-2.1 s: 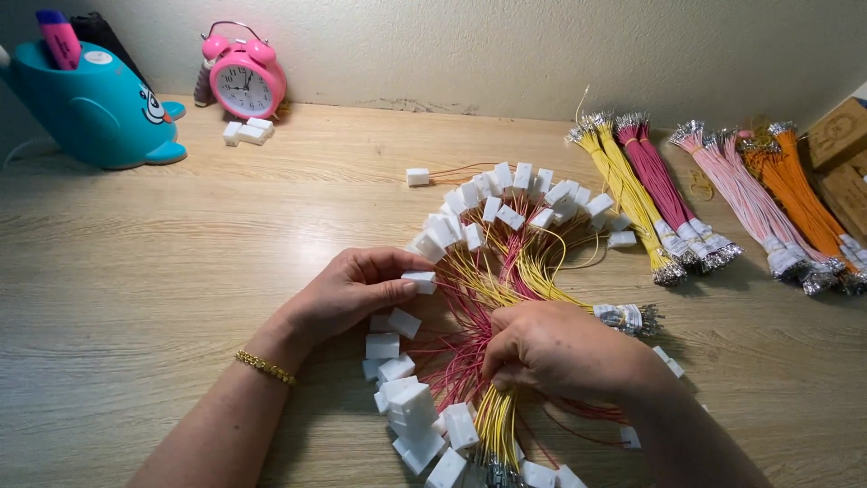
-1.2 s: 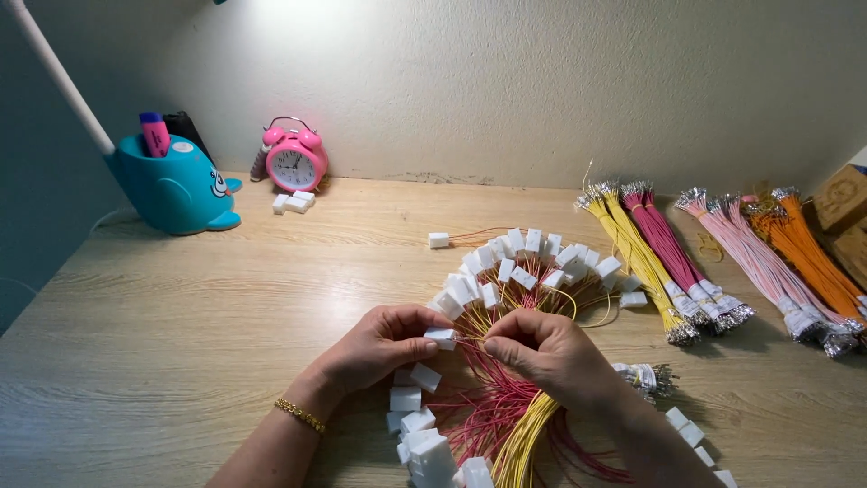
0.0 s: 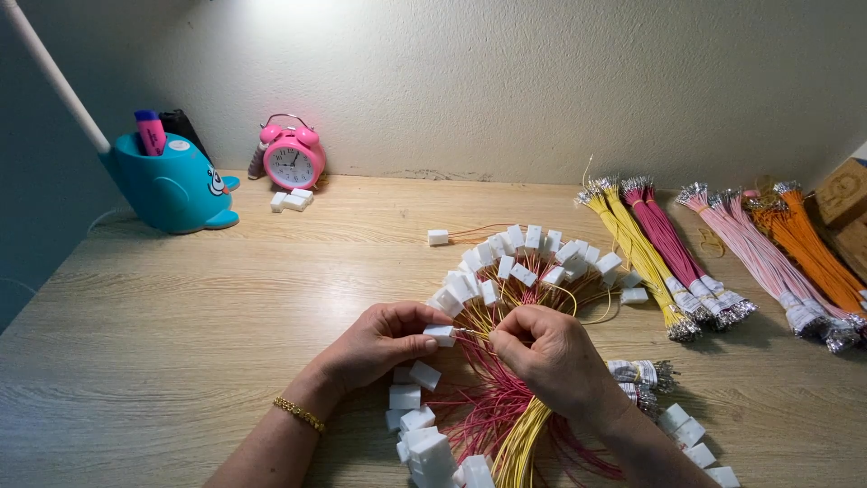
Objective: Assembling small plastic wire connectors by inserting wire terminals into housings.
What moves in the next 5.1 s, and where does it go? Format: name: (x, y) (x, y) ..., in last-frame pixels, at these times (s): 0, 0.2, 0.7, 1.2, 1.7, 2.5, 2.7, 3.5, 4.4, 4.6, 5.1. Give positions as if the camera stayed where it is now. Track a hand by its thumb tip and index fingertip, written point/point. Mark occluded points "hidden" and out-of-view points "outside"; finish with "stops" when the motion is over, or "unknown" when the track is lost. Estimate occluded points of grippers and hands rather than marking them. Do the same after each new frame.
white plastic connector housing: (439, 335) (440, 335) (439, 335) (441, 337) (441, 341) (446, 332) (448, 328) (451, 312) stops
white plastic connector housing: (425, 374) (425, 374) (425, 374) (425, 374) (425, 374) (425, 374) (425, 374) (445, 345) (446, 336) stops
yellow wire with metal terminal: (482, 335) (482, 335) (477, 337) (468, 337) (462, 339) (478, 334) hidden hidden hidden hidden hidden
yellow wire with metal terminal: hidden hidden hidden hidden hidden hidden hidden hidden (510, 433) (511, 436) (503, 370)
right hand: (494, 335)/(504, 357) (493, 337)/(502, 357) (486, 339)/(500, 354) (471, 338)/(471, 348) (465, 335)/(468, 347) (472, 344)/(472, 331) (452, 388)/(455, 382) (473, 356)/(478, 368) (510, 443)/(506, 437) (512, 449)/(514, 447) (512, 374)/(506, 376)

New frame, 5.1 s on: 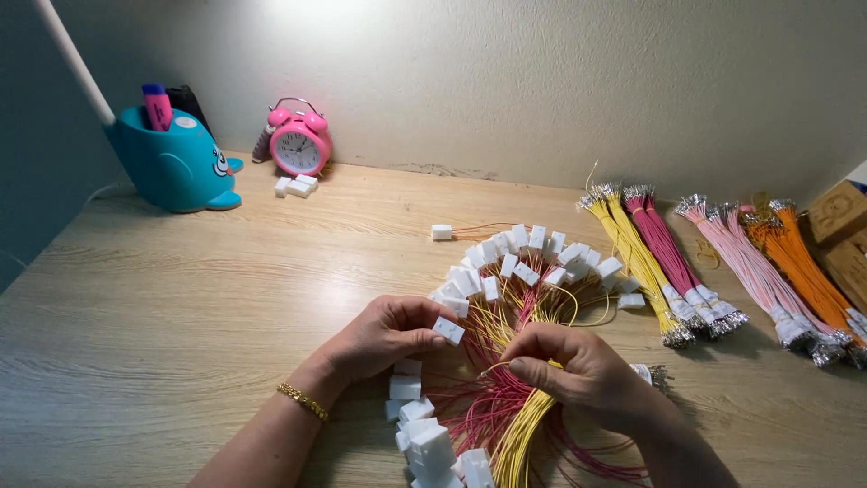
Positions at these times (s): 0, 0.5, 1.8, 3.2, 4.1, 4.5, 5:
yellow wire with metal terminal: (504, 365) (483, 340) (484, 344) (484, 344) (472, 335) stops
right hand: (513, 369)/(506, 371) (494, 345)/(503, 361) (491, 349)/(497, 364) (491, 347)/(500, 365) (476, 345)/(469, 350) (471, 338)/(469, 349) (465, 339)/(466, 353)

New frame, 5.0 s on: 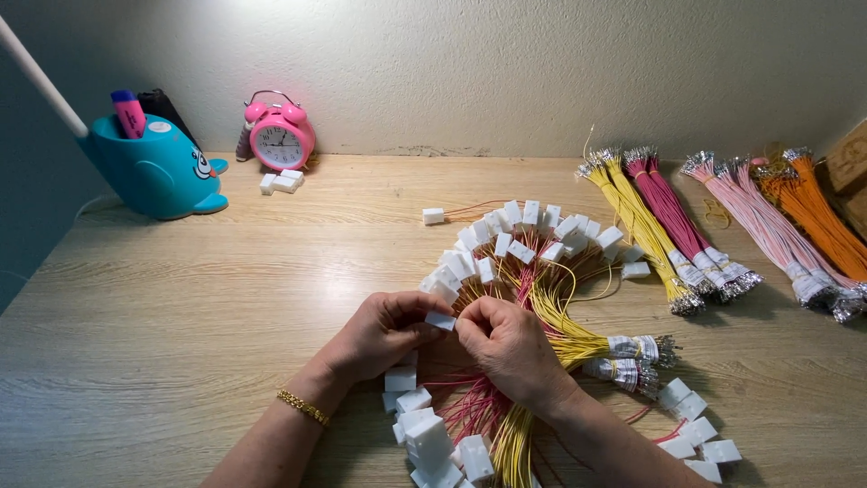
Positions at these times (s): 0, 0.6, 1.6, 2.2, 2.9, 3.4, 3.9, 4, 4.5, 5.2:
white plastic connector housing: (406, 359) (406, 359) (433, 314) stops
left hand: (440, 333)/(451, 318) (440, 331)/(456, 310) (407, 283)/(449, 304) (431, 323)/(449, 305) stops
right hand: (459, 324)/(461, 338) (464, 324)/(461, 329) (466, 336)/(470, 348) (469, 335)/(473, 347) (505, 411)/(501, 412) (516, 400)/(521, 405) (485, 376)/(486, 379) (482, 377)/(480, 381) (527, 401)/(520, 413) (507, 429)/(503, 437)

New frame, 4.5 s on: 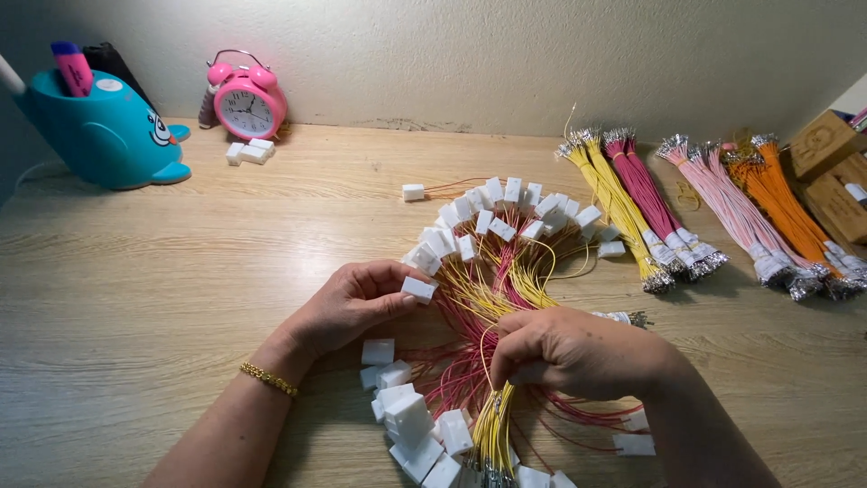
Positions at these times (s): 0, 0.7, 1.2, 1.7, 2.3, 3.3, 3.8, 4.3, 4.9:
yellow wire with metal terminal: hidden (481, 397) (509, 435) (505, 354) (506, 326) (439, 311) (436, 311) (438, 309) (446, 303)
right hand: (507, 381)/(500, 392) (489, 409)/(484, 416) (515, 432)/(508, 435) (507, 374)/(498, 347) (509, 339)/(504, 335) (441, 319)/(444, 326) (437, 316)/(437, 329) (440, 311)/(446, 322) (450, 303)/(450, 315)

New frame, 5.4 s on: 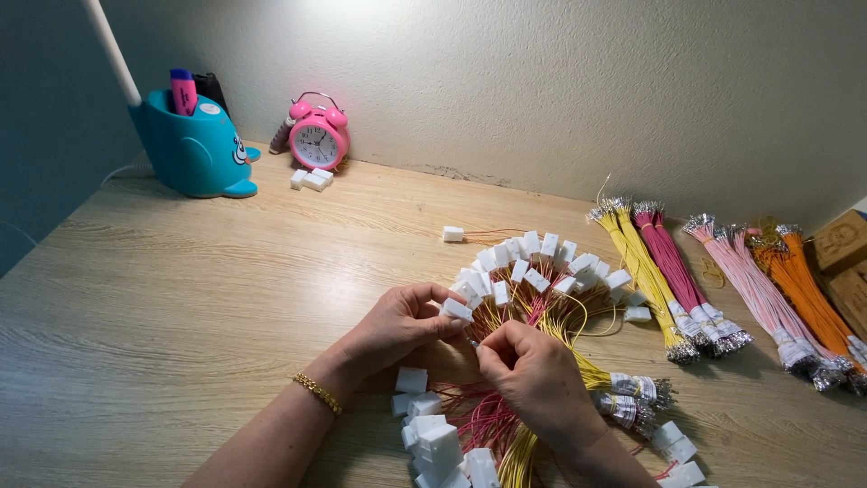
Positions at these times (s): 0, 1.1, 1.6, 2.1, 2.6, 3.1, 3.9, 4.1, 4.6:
yellow wire with metal terminal: (477, 346) (473, 347) (475, 348) (478, 352) (479, 346) (489, 333) stops
right hand: (482, 350)/(482, 362) (485, 349)/(490, 362) (477, 353)/(488, 361) (481, 362)/(493, 375) (480, 359)/(480, 368) (493, 340)/(496, 342) (502, 339)/(502, 348) (508, 339)/(512, 351) (506, 335)/(509, 353)

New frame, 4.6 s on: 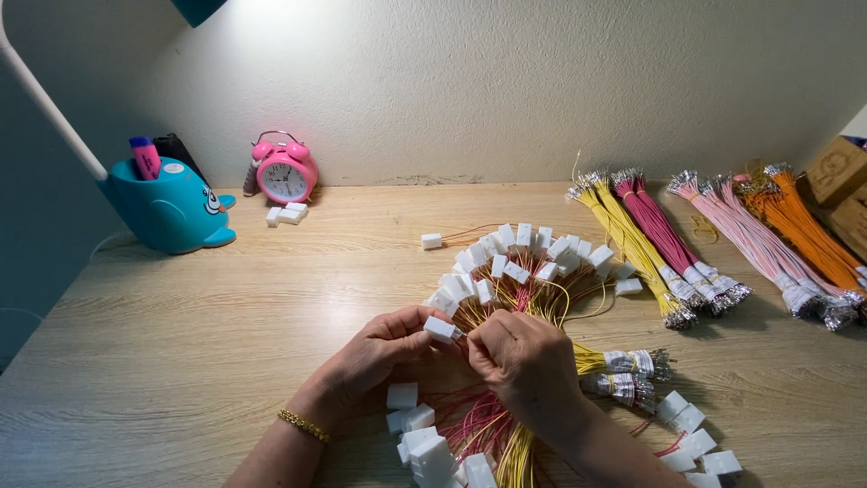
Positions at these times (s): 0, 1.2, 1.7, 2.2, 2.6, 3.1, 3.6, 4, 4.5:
left hand: (432, 335)/(450, 326) (439, 333)/(454, 339) (437, 333)/(453, 340) (441, 333)/(455, 343) (436, 331)/(459, 329) (439, 332)/(460, 328) (441, 332)/(459, 325) (437, 327)/(454, 313) (438, 330)/(453, 305)
right hand: (484, 334)/(486, 353) (472, 344)/(478, 365) (463, 348)/(460, 359) (465, 343)/(463, 354) (464, 337)/(461, 345) (459, 342)/(459, 349) (462, 336)/(459, 343) (470, 431)/(465, 428) (486, 447)/(480, 441)

